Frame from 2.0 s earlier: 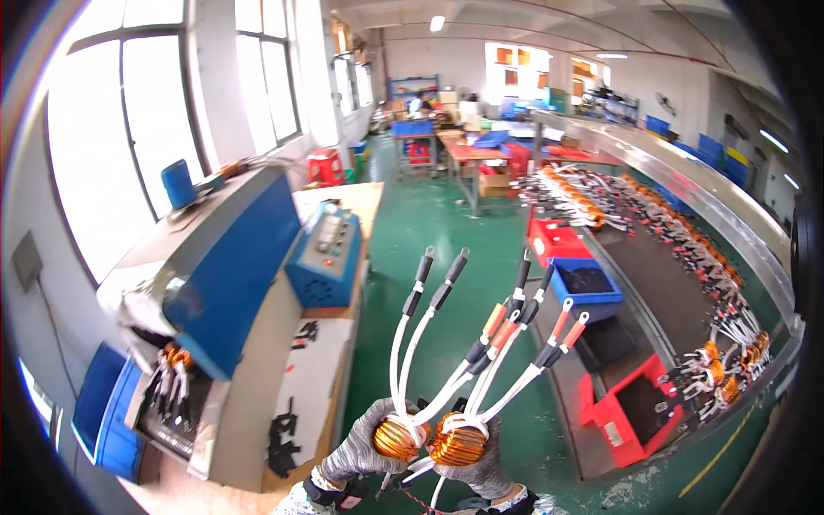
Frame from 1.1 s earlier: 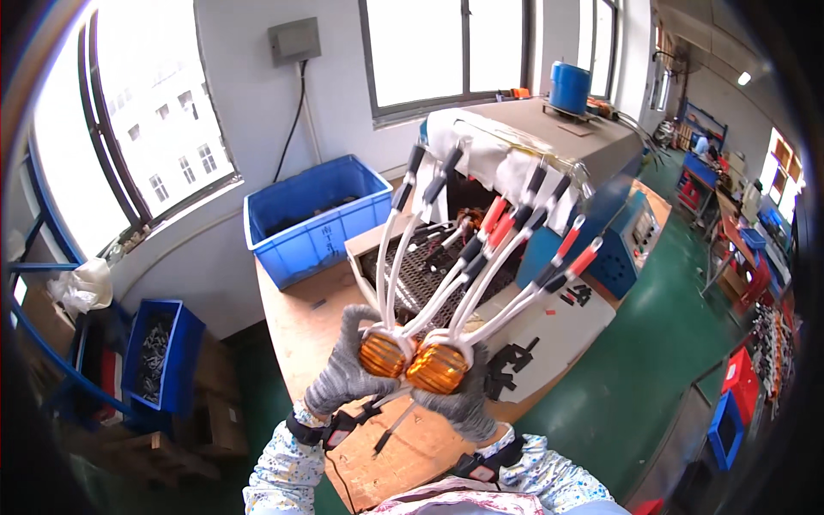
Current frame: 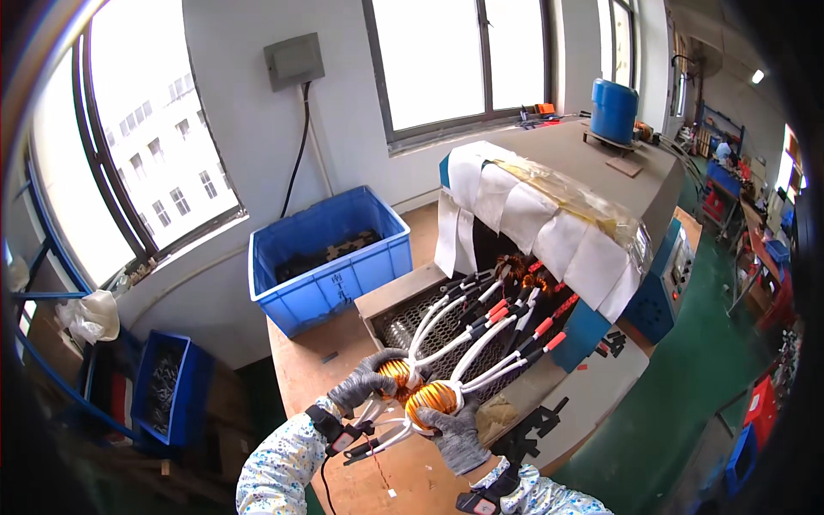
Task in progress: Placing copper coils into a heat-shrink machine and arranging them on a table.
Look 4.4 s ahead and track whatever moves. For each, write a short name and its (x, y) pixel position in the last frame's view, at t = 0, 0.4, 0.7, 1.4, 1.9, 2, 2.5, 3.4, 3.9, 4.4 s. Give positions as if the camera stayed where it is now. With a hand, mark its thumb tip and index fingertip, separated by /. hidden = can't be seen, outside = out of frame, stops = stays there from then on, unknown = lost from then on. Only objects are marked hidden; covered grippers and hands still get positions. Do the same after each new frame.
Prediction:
copper coil with white leads: (397, 375) (400, 364) (404, 359) (406, 351) (423, 342) (420, 344) (421, 329) (421, 329) hidden hidden
copper coil with white leads: (433, 404) (437, 387) (436, 366) (441, 359) (457, 358) (456, 359) (466, 352) (492, 366) hidden hidden
left hand: (394, 392)/(406, 360) (398, 370)/(413, 351) (399, 347)/(410, 338) (402, 342)/(416, 326) (413, 348)/(430, 322) (413, 345)/(426, 324) (327, 387)/(331, 362) outside outside (702, 499)/(702, 502)
right hand: (416, 415)/(445, 390) (422, 395)/(449, 379) (427, 382)/(448, 366) (454, 385)/(464, 355) (449, 323)/(450, 300) (448, 326)/(451, 303) (462, 318)/(461, 294) (556, 506)/(559, 495) outside unknown

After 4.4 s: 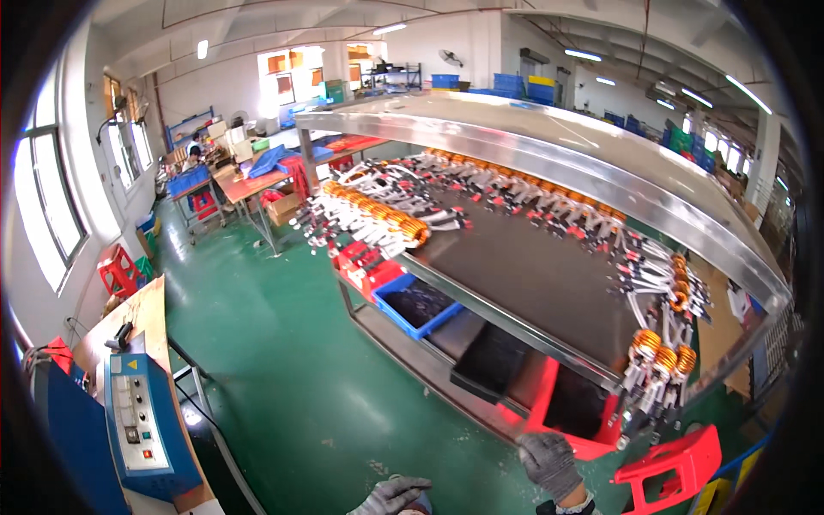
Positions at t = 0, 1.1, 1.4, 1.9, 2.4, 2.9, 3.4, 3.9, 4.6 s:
copper coil with white leads: hidden hidden hidden (82, 416) (82, 416) (82, 416) (82, 416) (87, 416) (65, 347)
copper coil with white leads: hidden hidden (78, 424) (78, 424) (78, 424) (78, 424) (78, 424) (85, 427) (55, 341)
left hand: (417, 491)/(425, 483) (206, 361)/(210, 357) (172, 361)/(176, 360) (122, 356)/(124, 355) (107, 415)/(105, 425) (105, 412)/(105, 423) (98, 429)/(102, 436) (98, 431)/(101, 433) (84, 372)/(83, 372)
right hand: (520, 455)/(521, 442) (233, 353)/(228, 350) (179, 364)/(175, 363) (130, 349)/(124, 351) (117, 381)/(113, 384) (100, 385)/(101, 395) (84, 391)/(85, 399) (83, 396)/(85, 409) (61, 303)/(58, 313)

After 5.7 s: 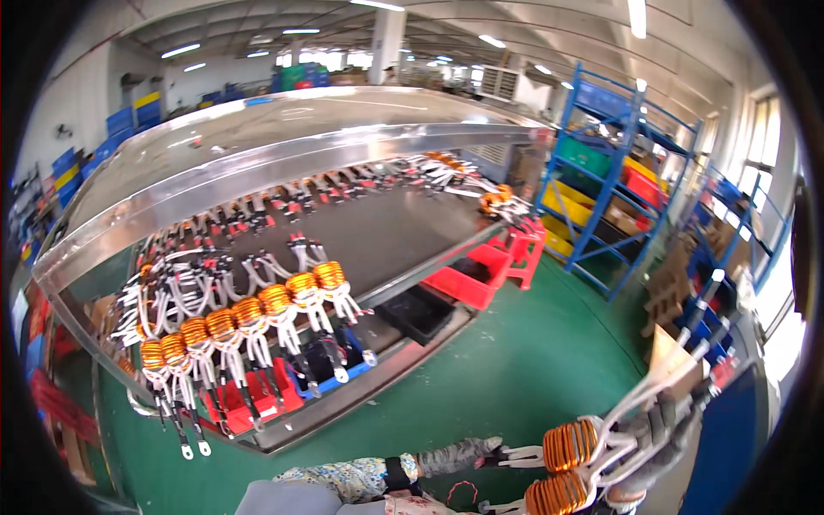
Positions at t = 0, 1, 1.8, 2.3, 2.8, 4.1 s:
copper coil with white leads: (569, 445) (330, 268) (338, 274) stops
copper coil with white leads: (556, 494) (362, 268) (362, 260) (359, 269) stops
left hand: (496, 452)/(506, 455) (381, 343)/(367, 334) (391, 369)/(381, 362) (177, 279)/(149, 207) (147, 253)/(119, 195) (235, 211)/(215, 173)
right hand: (689, 404)/(669, 411) (339, 249)/(329, 255) (362, 255)/(359, 257) (472, 239)/(459, 240) (479, 247)/(468, 245) (475, 338)/(473, 336)

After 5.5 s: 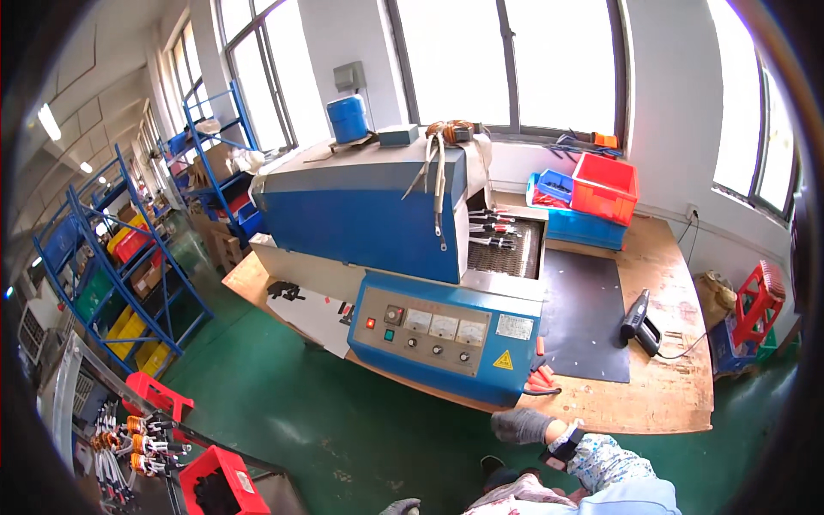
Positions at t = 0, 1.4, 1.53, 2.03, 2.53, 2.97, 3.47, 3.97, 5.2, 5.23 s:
left hand: (417, 509)/(416, 501) (462, 304)/(456, 297) (462, 308)/(456, 298) (453, 305)/(447, 298) (444, 312)/(449, 302) (447, 310)/(446, 301) unknown
right hand: (504, 433)/(503, 427) (507, 298)/(509, 295) (508, 300)/(510, 297) (508, 296)/(511, 291) (508, 297)/(511, 292) (509, 297)/(513, 293) (508, 297)/(511, 293) (508, 298)/(511, 293) (515, 296)/(518, 293) (515, 296)/(518, 293)

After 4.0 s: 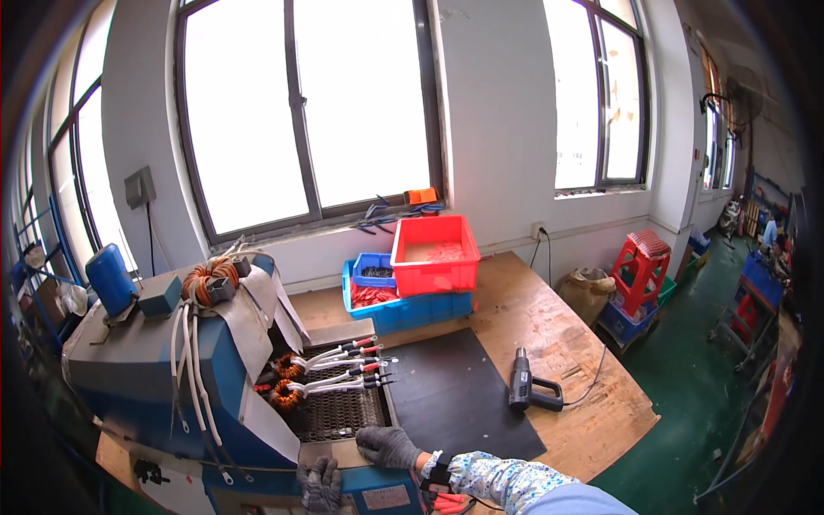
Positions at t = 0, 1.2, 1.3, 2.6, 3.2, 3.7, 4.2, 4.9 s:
copper coil with white leads: (287, 395) (287, 395) (287, 395) (313, 370) (319, 386) (396, 498) hidden hidden
copper coil with white leads: (290, 367) (290, 367) (290, 367) (304, 350) (324, 353) (388, 423) hidden hidden
left hand: (308, 474)/(306, 457) (320, 477)/(306, 461) (319, 477)/(307, 461) (307, 434)/(315, 417) (314, 417)/(328, 401) outside/(416, 498) unknown
right hand: (361, 448)/(361, 442) (368, 446)/(369, 441) (368, 446)/(369, 441) (372, 367)/(368, 368) (406, 336)/(393, 345) (502, 352)/(459, 360) outside unknown

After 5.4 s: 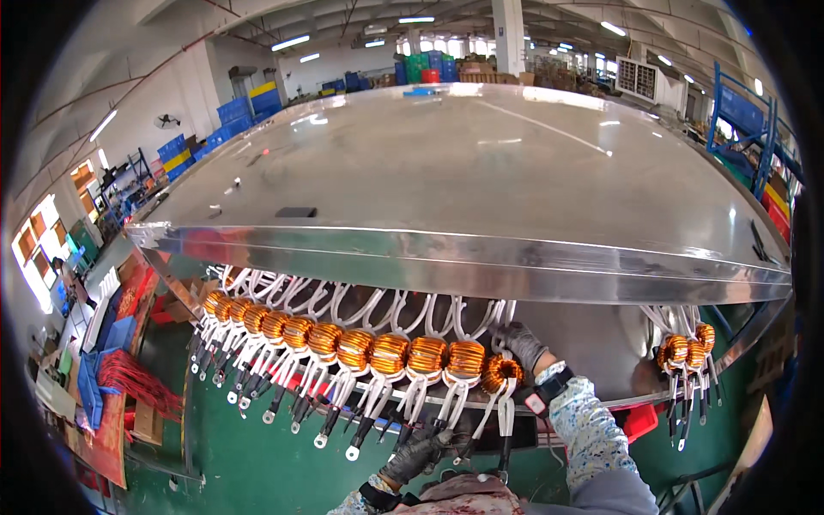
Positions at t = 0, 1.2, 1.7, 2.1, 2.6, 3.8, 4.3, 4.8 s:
copper coil with white leads: (502, 373) (496, 357) hidden hidden hidden hidden hidden hidden
left hand: (448, 430)/(454, 435) outside outside unknown
right hand: (487, 338)/(488, 331) outside outside unknown

